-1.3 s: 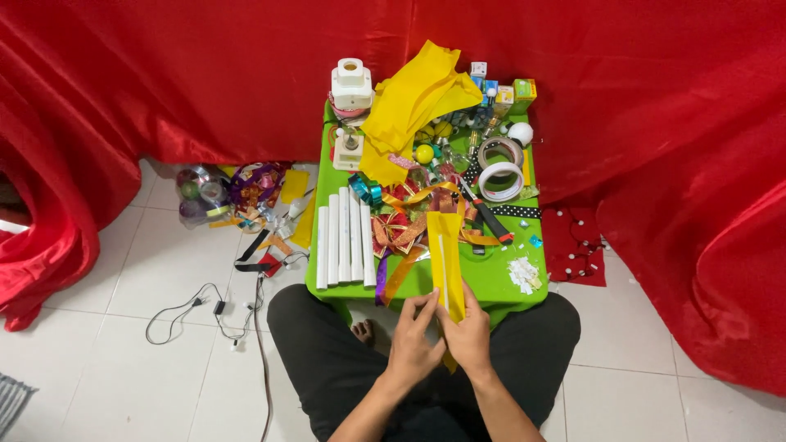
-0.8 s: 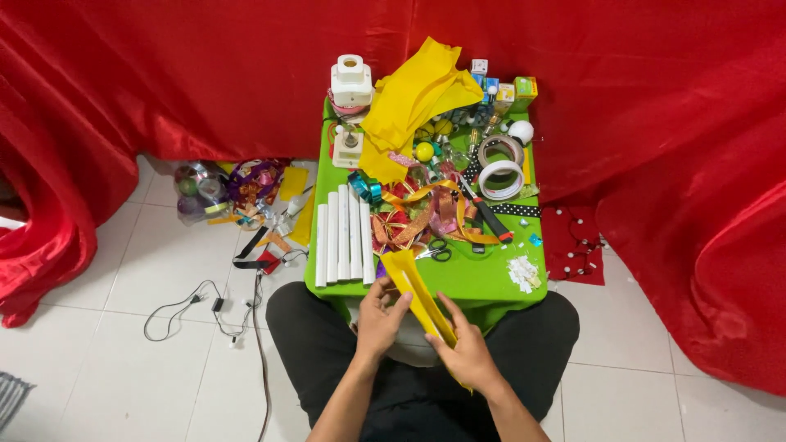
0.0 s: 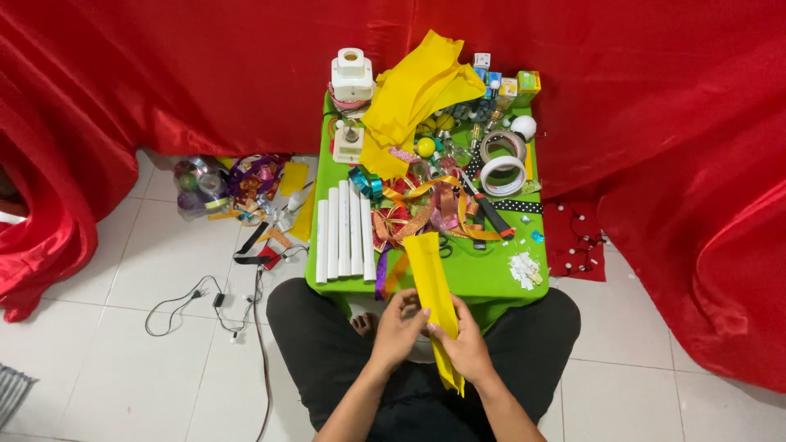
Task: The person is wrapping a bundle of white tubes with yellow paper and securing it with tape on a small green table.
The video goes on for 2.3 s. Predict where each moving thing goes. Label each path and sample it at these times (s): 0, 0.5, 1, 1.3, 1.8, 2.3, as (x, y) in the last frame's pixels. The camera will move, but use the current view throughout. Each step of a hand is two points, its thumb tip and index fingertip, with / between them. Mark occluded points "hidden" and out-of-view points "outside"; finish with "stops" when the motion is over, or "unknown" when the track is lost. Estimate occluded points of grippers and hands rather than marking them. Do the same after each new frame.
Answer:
folded yellow paper strip: (437, 309) (449, 289) (442, 264) stops
white tape roll: (502, 176) (502, 176) (502, 176) (502, 176) (510, 161) (466, 255)
left hand: (425, 314)/(419, 292) (447, 291)/(456, 270) (448, 269)/(452, 255) (431, 317)/(436, 308) (408, 338)/(415, 330) (425, 287)/(433, 256)
right hand: (431, 330)/(440, 295) (463, 327)/(491, 297) (479, 313)/(494, 287) (498, 231)/(503, 214) (513, 180)/(518, 158) (483, 264)/(489, 242)

